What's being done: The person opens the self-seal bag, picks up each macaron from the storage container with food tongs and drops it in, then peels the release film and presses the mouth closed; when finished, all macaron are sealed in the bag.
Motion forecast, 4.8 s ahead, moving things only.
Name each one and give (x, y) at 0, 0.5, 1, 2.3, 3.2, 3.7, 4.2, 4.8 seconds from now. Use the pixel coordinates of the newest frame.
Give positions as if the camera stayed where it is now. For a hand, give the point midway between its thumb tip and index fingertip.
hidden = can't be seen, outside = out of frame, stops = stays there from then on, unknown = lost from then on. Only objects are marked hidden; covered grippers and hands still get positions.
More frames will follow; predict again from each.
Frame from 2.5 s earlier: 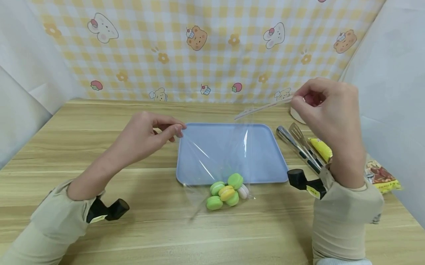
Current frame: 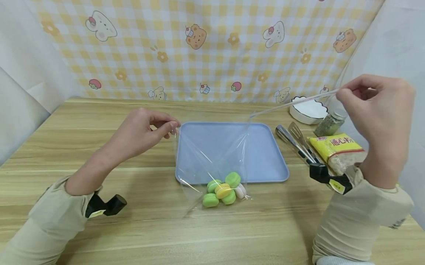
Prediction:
thin release film strip: (293, 103) (298, 103) (300, 104) (312, 104) (313, 105) (341, 99) (335, 101) (328, 121)
right hand: (347, 91) (354, 90) (355, 91) (375, 88) (379, 87) (395, 88) (382, 99) (348, 116)

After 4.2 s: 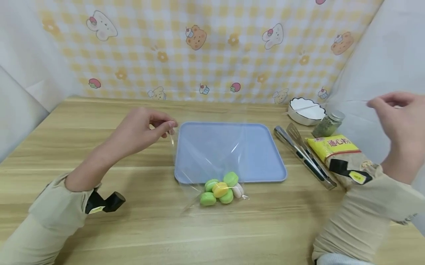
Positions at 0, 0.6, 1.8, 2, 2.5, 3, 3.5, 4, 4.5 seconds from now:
thin release film strip: (332, 102) (325, 122) hidden hidden hidden hidden hidden hidden hidden
left hand: (172, 128) (173, 128) (175, 125) (178, 122) (178, 122) (174, 122) (170, 122) (166, 129) (164, 131)
right hand: (378, 101) (345, 117) (319, 135) (303, 122) (239, 130) (246, 128) (247, 128) (248, 129) (247, 131)

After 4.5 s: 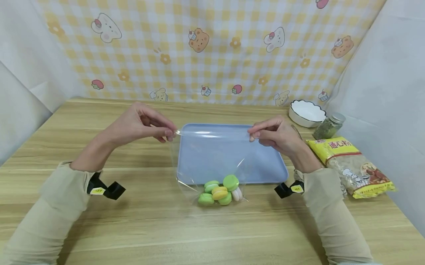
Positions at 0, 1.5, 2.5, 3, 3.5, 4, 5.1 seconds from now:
left hand: (168, 133) (168, 131) (172, 126) (179, 125) (180, 123) (176, 122) (177, 139)
right hand: (250, 133) (254, 136) (257, 134) (253, 121) (184, 134) (184, 137) (182, 140)

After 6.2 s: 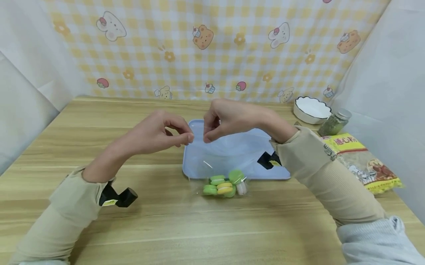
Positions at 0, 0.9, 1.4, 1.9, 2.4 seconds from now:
left hand: (188, 140) (184, 140) (178, 136) (179, 136) unknown
right hand: (204, 141) (220, 144) (240, 144) (261, 145) unknown

